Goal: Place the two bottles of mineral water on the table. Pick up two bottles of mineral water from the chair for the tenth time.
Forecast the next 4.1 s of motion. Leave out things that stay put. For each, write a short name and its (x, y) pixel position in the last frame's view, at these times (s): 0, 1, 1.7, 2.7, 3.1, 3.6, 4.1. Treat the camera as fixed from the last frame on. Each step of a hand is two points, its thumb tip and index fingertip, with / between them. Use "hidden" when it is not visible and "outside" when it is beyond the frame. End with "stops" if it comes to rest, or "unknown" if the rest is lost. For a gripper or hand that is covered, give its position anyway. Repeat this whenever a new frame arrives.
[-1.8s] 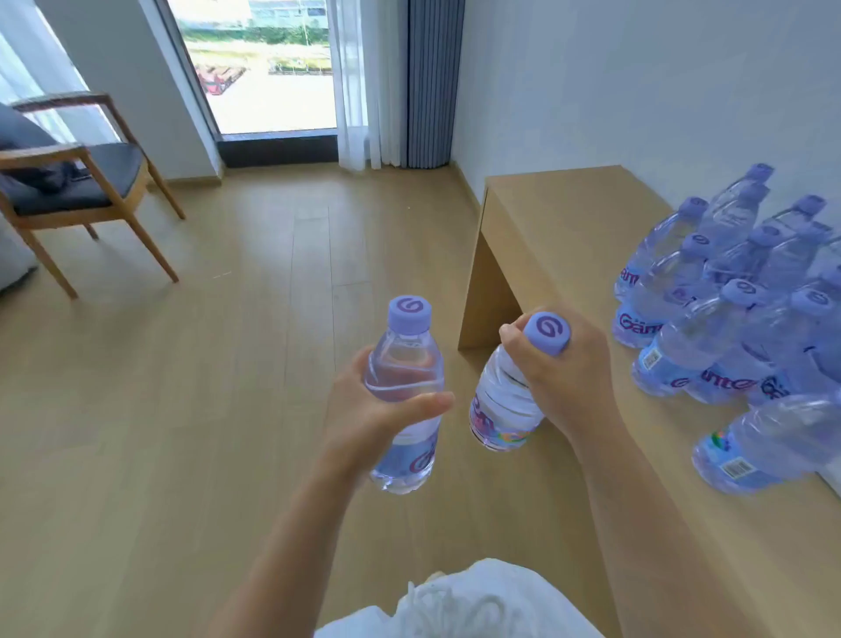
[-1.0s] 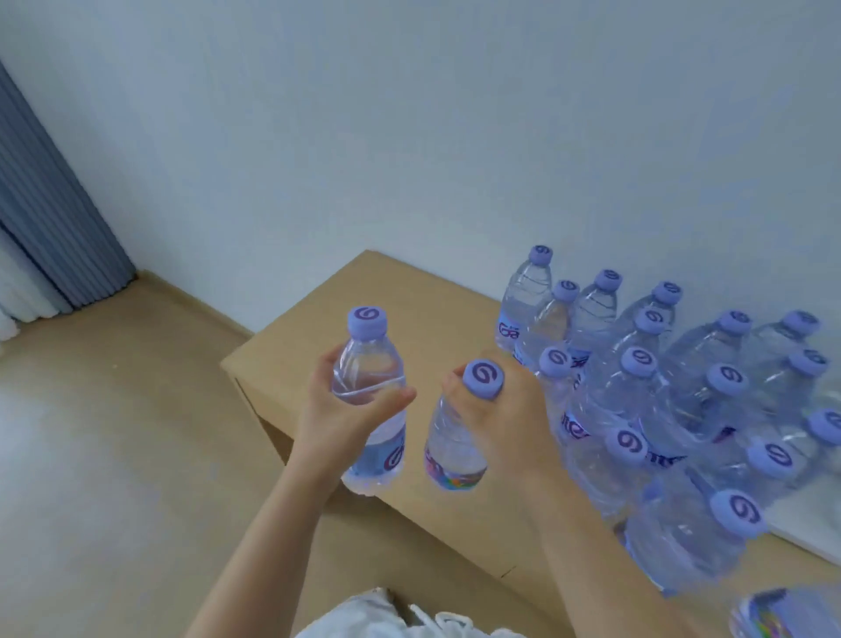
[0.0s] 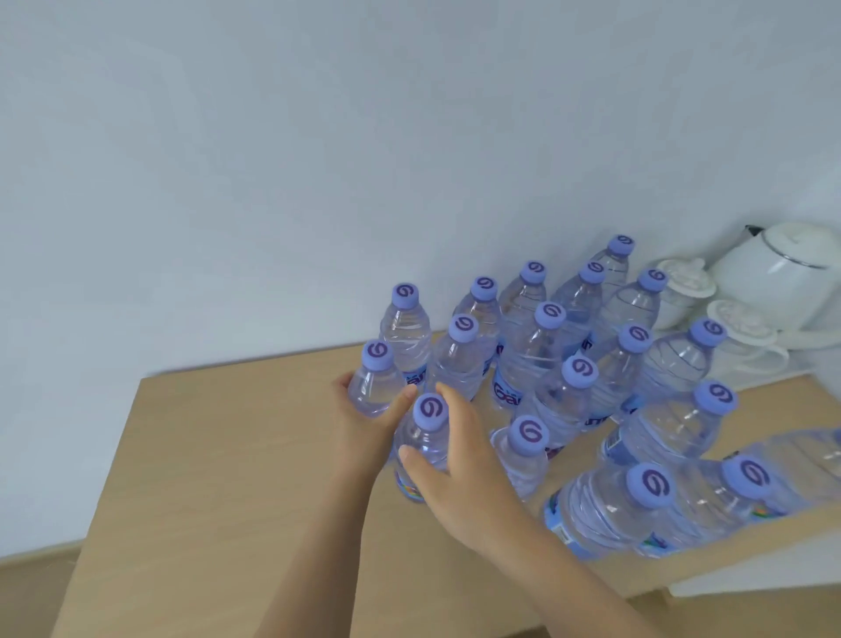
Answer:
clear water bottle with purple cap: (376, 385) (460, 479) hidden hidden hidden hidden hidden
clear water bottle with purple cap and colorful label: (423, 445) (496, 506) hidden hidden hidden hidden hidden
left hand: (416, 391)/(384, 386) outside/(697, 629) outside outside outside outside outside
right hand: (398, 445)/(417, 384) outside outside outside outside outside outside

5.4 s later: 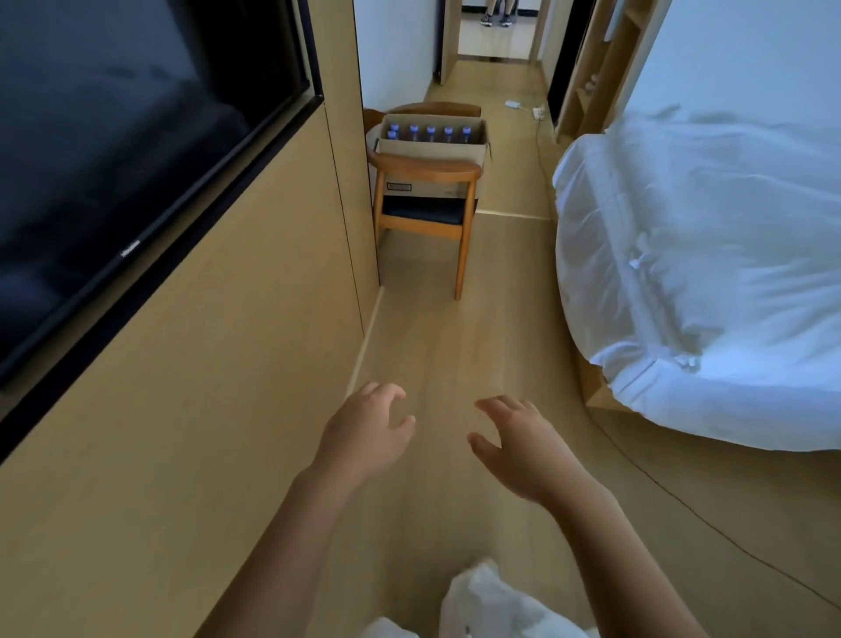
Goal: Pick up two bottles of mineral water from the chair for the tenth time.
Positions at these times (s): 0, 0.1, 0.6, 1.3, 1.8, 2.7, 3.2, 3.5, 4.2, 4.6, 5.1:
clear water bottle with purple cap: (467, 136) (467, 136) (467, 136) (467, 136) (467, 136) (464, 142) (464, 115) (455, 80) (417, 111) (418, 110) (465, 96)
clear water bottle with purple cap: (448, 134) (448, 134) (448, 134) (448, 134) (448, 134) (448, 134) (448, 134) (448, 134) (447, 141) (450, 134) (490, 89)
left hand: (411, 408)/(402, 387) (413, 368)/(405, 350) (447, 195)/(438, 188) (443, 105)/(439, 103) (438, 99)/(434, 97) (448, 118)/(445, 121) (456, 109)/(445, 111) (465, 77)/(453, 80) (428, 102)/(417, 101) (430, 98)/(420, 100) (473, 84)/(473, 89)
right hand: (464, 427)/(470, 389) (464, 381)/(469, 348) (477, 204)/(477, 190) (464, 116)/(465, 113) (460, 100)/(464, 99) (459, 133)/(468, 136) (463, 103)/(468, 106) (456, 53)/(456, 66) (439, 140)/(450, 141) (445, 133)/(453, 134) (490, 84)/(496, 90)

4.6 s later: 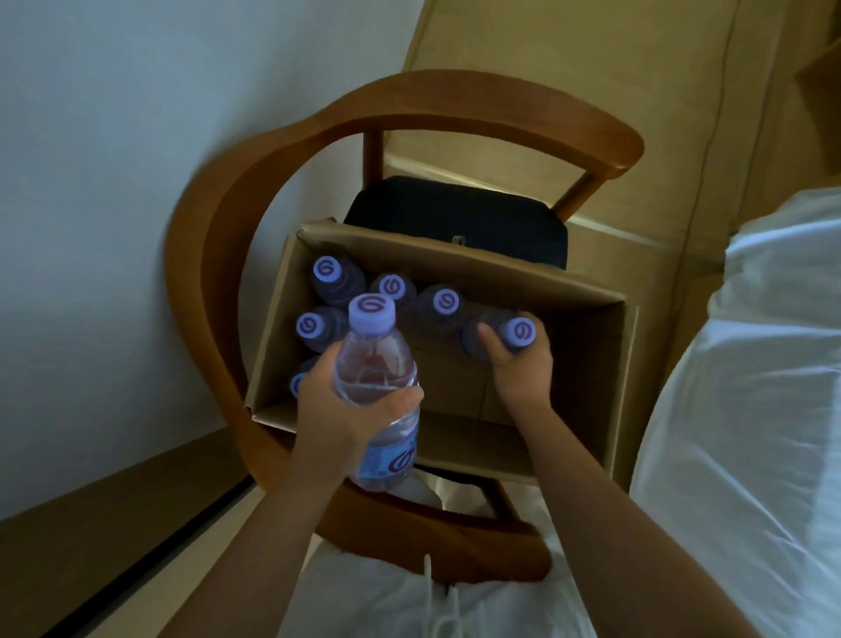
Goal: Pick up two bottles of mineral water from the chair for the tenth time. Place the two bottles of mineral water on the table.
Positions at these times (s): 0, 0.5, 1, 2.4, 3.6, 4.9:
clear water bottle with purple cap: (377, 392) (575, 494) outside hidden hidden hidden
clear water bottle with purple cap: (499, 335) (699, 585) outside hidden hidden hidden
left hand: (422, 397)/(387, 357) (640, 570)/(627, 486) outside unknown
right hand: (483, 326)/(510, 311) (734, 596)/(744, 560) outside unknown

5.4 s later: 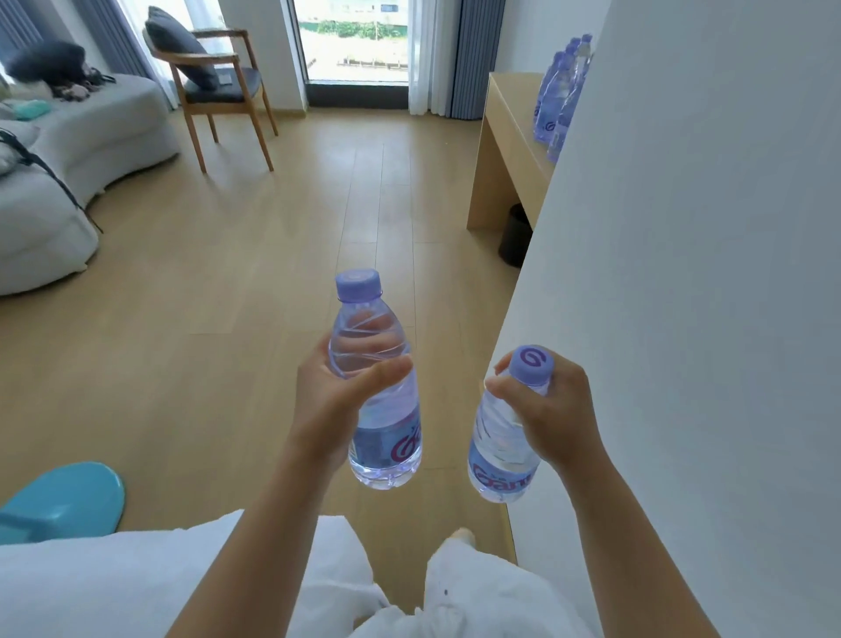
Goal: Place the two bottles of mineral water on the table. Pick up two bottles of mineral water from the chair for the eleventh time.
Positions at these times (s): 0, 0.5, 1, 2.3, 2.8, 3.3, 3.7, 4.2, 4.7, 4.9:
clear water bottle with purple cap: (374, 381) (395, 173) (420, 100) (514, 41) (542, 53) (536, 43) (525, 18) hidden hidden hidden
clear water bottle with purple cap: (510, 428) (464, 183) (463, 114) (528, 48) (527, 39) (524, 34) (513, 37) hidden hidden hidden
left hand: (405, 374)/(395, 338) (415, 148)/(406, 146) (433, 84)/(431, 80) (522, 38)/(524, 41) (546, 61)/(554, 59) (547, 52)/(559, 41) (544, 27)/(549, 16) (479, 105)/(489, 107) (431, 164)/(439, 176) (435, 203)/(445, 218)
right hand: (493, 378)/(498, 380) (450, 163)/(454, 175) (458, 107)/(464, 119) (532, 64)/(536, 66) (533, 61)/(539, 57) (533, 54)/(549, 56) (526, 75)/(539, 73) (459, 128)/(467, 138) (406, 184)/(408, 200) (407, 218)/(407, 238)

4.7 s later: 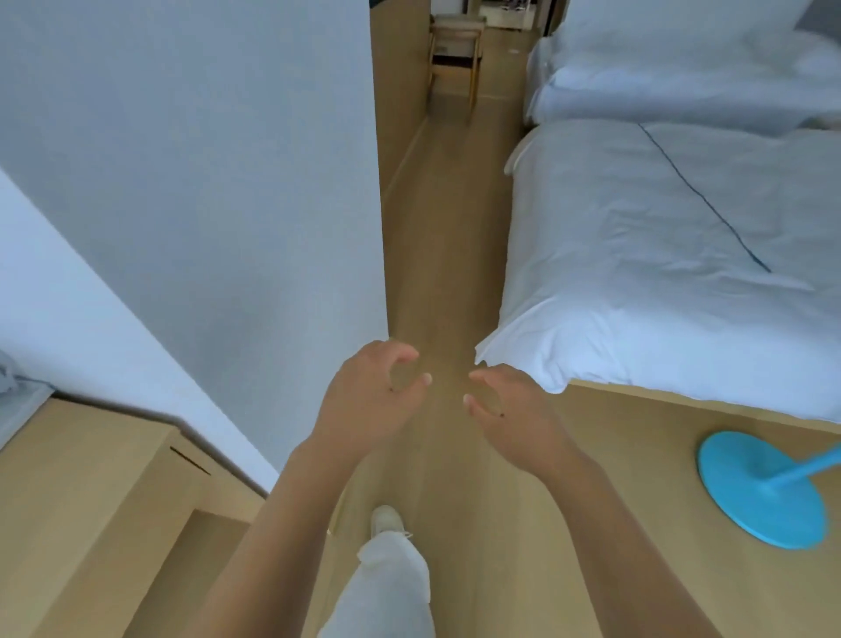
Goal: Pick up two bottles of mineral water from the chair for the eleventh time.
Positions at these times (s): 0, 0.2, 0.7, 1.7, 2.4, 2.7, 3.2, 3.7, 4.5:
left hand: (425, 369)/(418, 348) (446, 281)/(440, 266) (461, 178)/(457, 172) (490, 91)/(486, 91) (471, 49)/(469, 50) (474, 35)/(471, 35) (475, 25)/(472, 25) (466, 8)/(463, 9) outside
right hand: (464, 390)/(465, 366) (478, 303)/(480, 288) (481, 194)/(486, 188) (505, 99)/(506, 100) (486, 56)/(488, 61) (484, 45)/(485, 47) (483, 32)/(484, 33) (475, 14)/(476, 16) outside/(474, 2)

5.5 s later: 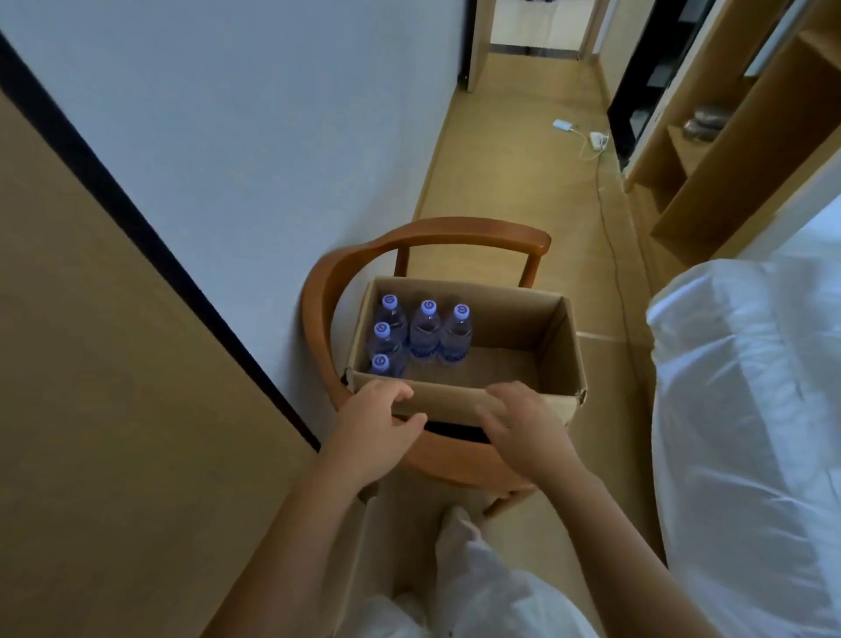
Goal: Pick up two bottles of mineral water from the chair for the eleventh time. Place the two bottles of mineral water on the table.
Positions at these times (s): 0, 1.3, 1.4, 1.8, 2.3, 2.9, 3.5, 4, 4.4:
clear water bottle with purple cap: (456, 333) (469, 324) (476, 322) (495, 315) (483, 328) outside hidden hidden hidden
left hand: (425, 405)/(415, 379) (445, 326)/(418, 310) (444, 324)/(413, 311) (444, 327)/(419, 316) (442, 332)/(402, 322) unknown
right hand: (477, 402)/(482, 381) (456, 330)/(475, 310) (463, 331)/(481, 308) (483, 330)/(497, 297) (476, 331)/(476, 315) outside unknown

